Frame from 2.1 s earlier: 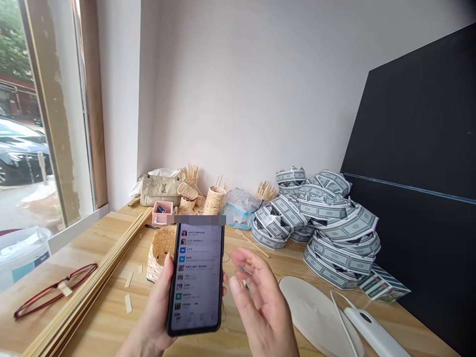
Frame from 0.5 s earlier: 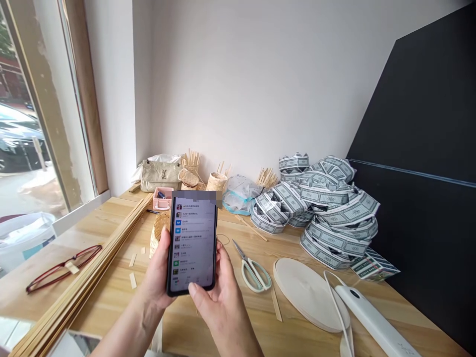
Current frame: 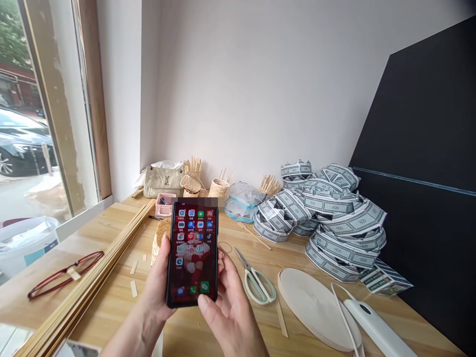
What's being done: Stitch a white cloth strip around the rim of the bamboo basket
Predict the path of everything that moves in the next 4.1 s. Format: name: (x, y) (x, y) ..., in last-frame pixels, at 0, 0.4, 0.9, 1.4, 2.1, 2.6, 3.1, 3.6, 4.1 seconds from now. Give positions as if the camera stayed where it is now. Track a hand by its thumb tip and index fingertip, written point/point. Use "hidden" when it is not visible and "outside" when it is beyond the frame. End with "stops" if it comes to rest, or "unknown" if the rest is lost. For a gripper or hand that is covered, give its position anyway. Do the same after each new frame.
black smartphone: (193, 253) (195, 251) (196, 251) (197, 255) (225, 260) (274, 273) (278, 278) (276, 277) (280, 276)
left hand: (175, 236)/(207, 238) (176, 236)/(210, 240) (179, 236)/(209, 238) (178, 236)/(213, 244) (201, 239)/(237, 253) (243, 249)/(255, 246) (244, 252)/(256, 257) (249, 252)/(254, 249) (251, 249)/(254, 250)
right hand: (202, 288)/(216, 248) (181, 327)/(185, 277) (176, 314)/(191, 269) (242, 277)/(235, 248) (241, 291)/(218, 281) (290, 309)/(259, 293) unknown

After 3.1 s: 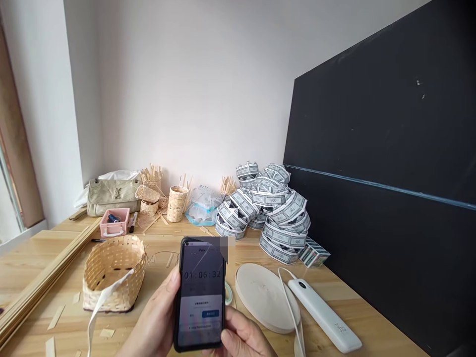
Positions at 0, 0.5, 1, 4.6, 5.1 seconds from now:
black smartphone: (201, 294) (204, 291) (210, 288) (331, 354) (331, 354)
needle with dark thread: (164, 254) (164, 254) (164, 254) (166, 281) (167, 283)
left hand: (180, 268)/(197, 269) (184, 267)/(198, 260) (189, 263)/(200, 260) unknown

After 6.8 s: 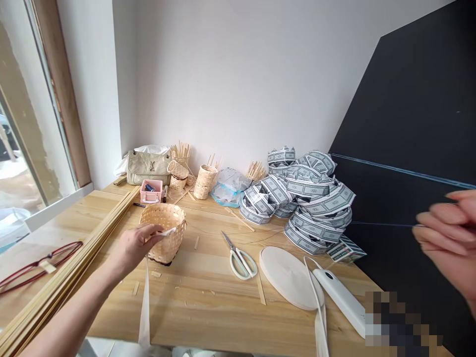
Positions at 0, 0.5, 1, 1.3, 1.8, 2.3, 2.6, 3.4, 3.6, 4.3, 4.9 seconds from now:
woven bamboo basket: (165, 233) (169, 257) (198, 291) (214, 314) (230, 303) (240, 316) (242, 322) (234, 325) (231, 323) (231, 324) (225, 316)
white cloth strip: (147, 262) (135, 266) (165, 291) (201, 274) (212, 280) (220, 283) (225, 274) (230, 281) (231, 279) (230, 280) (224, 278)
needle with dark thread: hidden hidden hidden hidden (225, 262) (236, 271) hidden hidden hidden hidden hidden
left hand: (164, 234)/(164, 235) (154, 240)/(160, 244) (192, 267)/(198, 272) (211, 276)/(215, 275) (200, 287)/(204, 286) (222, 277)/(202, 284) (237, 271)/(217, 268) (230, 268)/(232, 276) (228, 265)/(235, 272) (224, 267)/(228, 280) (213, 275)/(213, 275)

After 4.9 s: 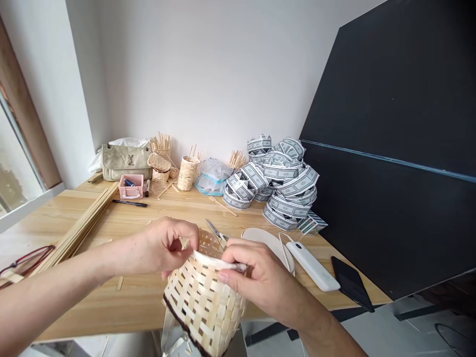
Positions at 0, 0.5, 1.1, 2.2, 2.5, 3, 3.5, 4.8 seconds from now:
woven bamboo basket: (206, 293) (196, 284) (193, 276) (192, 257) (192, 254) (193, 255) (192, 255) (189, 253)
white cloth strip: (204, 260) (197, 262) (194, 267) (190, 276) (188, 279) (187, 280) (186, 278) (187, 284)
left hand: (191, 258)/(191, 258) (192, 255)/(181, 259) (192, 262)/(192, 267) (187, 270)/(182, 278) (183, 276)/(188, 276) (181, 277)/(185, 284) (181, 276)/(188, 280) (180, 280)/(185, 282)
right hand: (220, 270)/(234, 282) (209, 269)/(220, 279) (200, 269)/(209, 277) (192, 274)/(193, 283) (189, 278)/(189, 284) (188, 277)/(192, 290) (190, 276)/(192, 288) (200, 273)/(195, 281)

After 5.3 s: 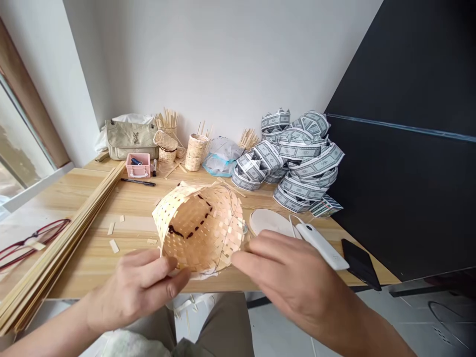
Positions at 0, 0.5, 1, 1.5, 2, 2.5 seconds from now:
woven bamboo basket: (199, 228) (195, 227) (197, 229) (207, 256) (206, 257) (195, 243)
white cloth strip: (199, 277) (195, 274) (195, 276) (201, 272) (202, 269) (195, 242)
needle with dark thread: (226, 243) (221, 234) (225, 224) hidden hidden hidden
right hand: (251, 254)/(241, 272) (216, 259)/(222, 274) (217, 257)/(223, 274) (213, 255)/(215, 268) (204, 263)/(211, 280) (201, 242)/(197, 234)

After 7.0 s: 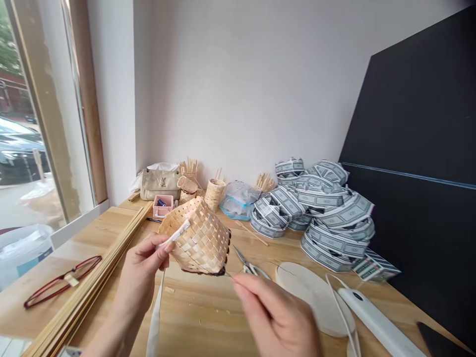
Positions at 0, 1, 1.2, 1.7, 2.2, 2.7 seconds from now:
woven bamboo basket: (197, 237) (206, 231) (198, 222) (208, 230) (207, 233) (210, 238)
white cloth strip: (171, 240) (209, 250) (214, 254) (224, 265) (223, 268) (224, 273)
needle with dark thread: (228, 275) (212, 257) (216, 262) (218, 261) (217, 284) (217, 296)
left hand: (174, 241)/(174, 242) (201, 258)/(207, 252) (200, 261)/(210, 257) (208, 272)/(218, 266) (209, 276)/(218, 269) (210, 276)/(220, 272)
right hand: (244, 286)/(232, 290) (233, 279)/(212, 255) (234, 278)/(214, 264) (232, 274)/(216, 284) (232, 278)/(220, 282) (228, 278)/(215, 254)

